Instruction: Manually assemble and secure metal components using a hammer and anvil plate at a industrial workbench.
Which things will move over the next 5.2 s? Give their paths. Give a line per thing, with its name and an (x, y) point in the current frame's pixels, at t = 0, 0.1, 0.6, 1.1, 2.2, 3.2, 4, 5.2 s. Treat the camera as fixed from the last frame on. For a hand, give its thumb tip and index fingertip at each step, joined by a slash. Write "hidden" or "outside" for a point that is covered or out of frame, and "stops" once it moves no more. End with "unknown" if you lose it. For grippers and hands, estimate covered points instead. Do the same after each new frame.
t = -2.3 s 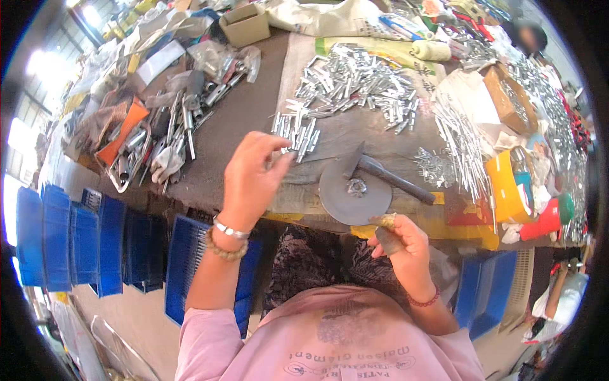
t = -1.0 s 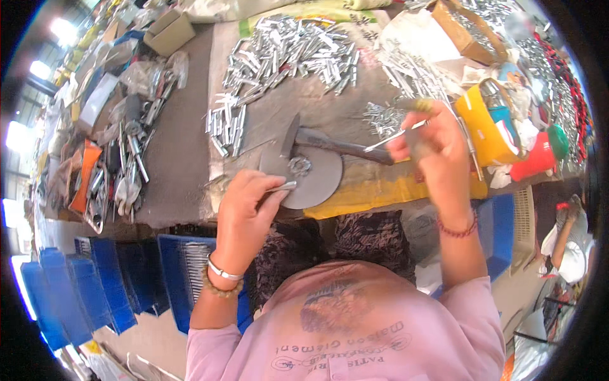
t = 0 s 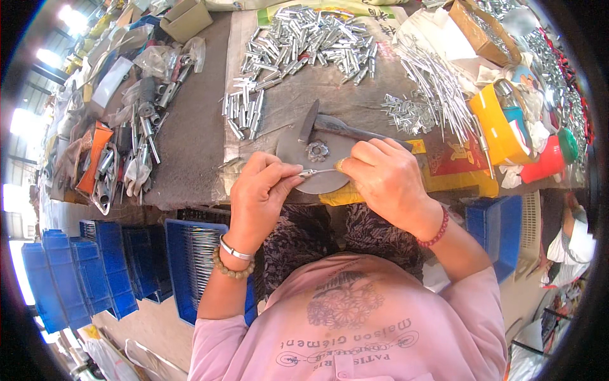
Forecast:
hammer: (346, 130) (346, 130) (346, 130) (346, 130) (346, 130) (343, 126) (353, 164) (361, 122)
thin metal rod: (327, 170) (327, 171) (324, 171) (336, 168) (338, 167) (335, 167) (346, 174) (321, 177)
right hand: (352, 175)/(349, 172) (352, 173)/(348, 170) (345, 172)/(343, 172) (401, 115)/(397, 110) (325, 168)/(307, 140) (370, 141)/(357, 118) (385, 195)/(361, 165) (341, 187)/(342, 184)

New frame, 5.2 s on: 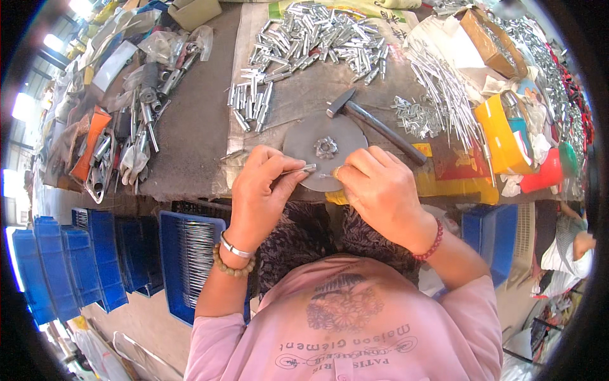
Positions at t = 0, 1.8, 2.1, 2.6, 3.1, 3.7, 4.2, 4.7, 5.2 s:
hammer: (371, 122) (371, 122) (371, 122) (371, 122) (371, 122) (371, 119) (363, 160) (356, 148) (367, 135)
thin metal rod: (328, 174) (345, 167) (343, 164) (333, 163) (334, 162) (344, 166) (340, 165) (341, 165) (329, 200)
right hand: (348, 186)/(349, 183) (343, 83)/(345, 78) (333, 122)/(333, 114) (329, 170)/(329, 162) (327, 166)/(327, 159) (381, 136)/(370, 111) (389, 184)/(367, 157) (378, 168)/(358, 140) (346, 220)/(345, 206)

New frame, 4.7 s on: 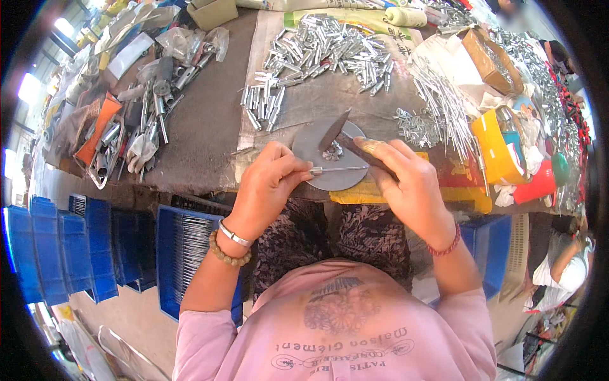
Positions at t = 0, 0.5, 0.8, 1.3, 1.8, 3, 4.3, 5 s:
hammer: (360, 152) (369, 139) stops
short metal socket sleeve: (315, 170) (313, 177) (306, 185) (286, 192) hidden hidden hidden hidden
thin metal rod: (344, 169) (332, 200) (323, 216) (303, 225) (219, 247) hidden hidden hidden
left hand: (304, 177)/(306, 167) (306, 182)/(313, 164) (304, 198)/(293, 171) (291, 208)/(269, 181) (204, 237)/(194, 234) (269, 134)/(262, 127) (310, 177)/(310, 165) (307, 178)/(311, 166)
right hand: (379, 172)/(363, 144) (346, 221)/(346, 208) (328, 236)/(325, 226) (311, 248)/(303, 234) (374, 175)/(368, 160) (353, 198)/(346, 182) (361, 181)/(357, 179) (349, 179)/(347, 176)

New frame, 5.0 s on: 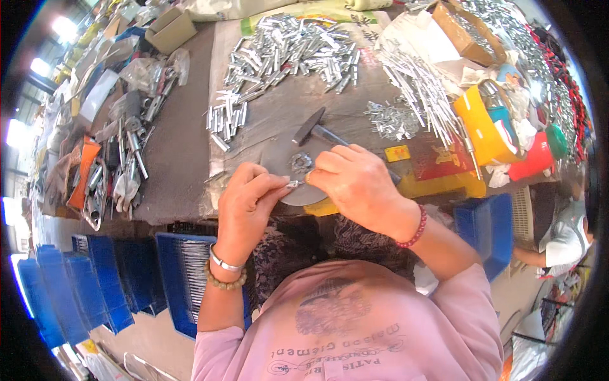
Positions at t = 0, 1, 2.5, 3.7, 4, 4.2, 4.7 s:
hammer: (335, 140) (335, 140) (335, 140) (326, 178) (324, 186) (326, 167) (330, 152)
thin metal rod: (304, 182) (321, 177) hidden (324, 167) (329, 172) (316, 178) (313, 188)
right hand: (324, 188)/(321, 185) (345, 161)/(339, 150) (306, 180)/(305, 174) (353, 203)/(326, 181) (356, 207)/(329, 184) (352, 187)/(329, 161) (335, 197)/(337, 189)

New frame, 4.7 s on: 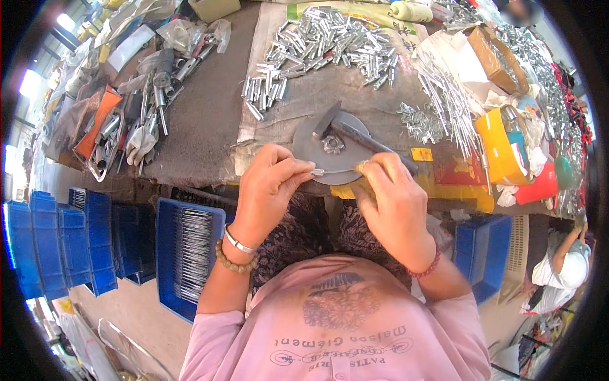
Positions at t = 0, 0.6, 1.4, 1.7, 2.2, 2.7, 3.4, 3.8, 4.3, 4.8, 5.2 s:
short metal socket sleeve: (316, 172) (319, 168) (207, 214) hidden hidden hidden hidden hidden hidden hidden hidden
thin metal rod: (341, 171) (333, 199) (230, 235) hidden hidden hidden hidden hidden hidden hidden hidden
short metal socket sleeve: hidden hidden hidden hidden hidden (253, 115) (289, 135) (286, 120) (278, 117) stops
left hand: (305, 179)/(309, 165) (309, 192)/(298, 160) (213, 222)/(202, 214) (201, 228)/(192, 229) (175, 222)/(171, 225) (228, 131)/(231, 118) (281, 143)/(276, 136) (281, 128)/(278, 123) (273, 124)/(266, 122) stops
right hand: (361, 183)/(365, 175) (338, 222)/(343, 202) (367, 175)/(367, 155) (373, 174)/(372, 154) (363, 182)/(360, 167) (344, 196)/(343, 180) (334, 204)/(332, 188) (334, 205)/(333, 186) (394, 165)/(400, 147) (386, 174)/(393, 157) (388, 173)/(393, 157)

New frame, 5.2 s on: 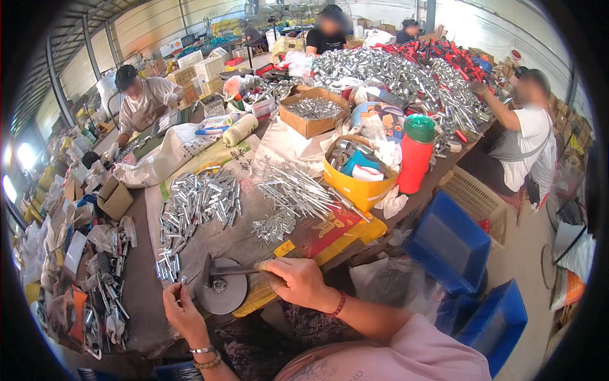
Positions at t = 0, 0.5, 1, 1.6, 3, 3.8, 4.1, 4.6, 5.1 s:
short metal socket sleeve: (183, 281) (185, 281) (185, 278) (194, 283) (219, 299) (220, 300) (221, 301) (216, 303) (209, 302)
left hand: (183, 286)/(180, 287) (184, 288)/(181, 288) (184, 283)/(181, 283) (190, 290)/(187, 288) (221, 306)/(215, 298) (218, 306)/(214, 300) (219, 309)/(215, 301) (209, 310)/(208, 305) (202, 308)/(201, 302)
right hand: (270, 277)/(263, 266) (270, 279)/(264, 268) (273, 270)/(266, 263) (327, 212)/(320, 195) (249, 288)/(245, 287) (242, 284)/(240, 286) (238, 289)/(236, 293) (266, 248)/(264, 246) (236, 255)/(239, 249)

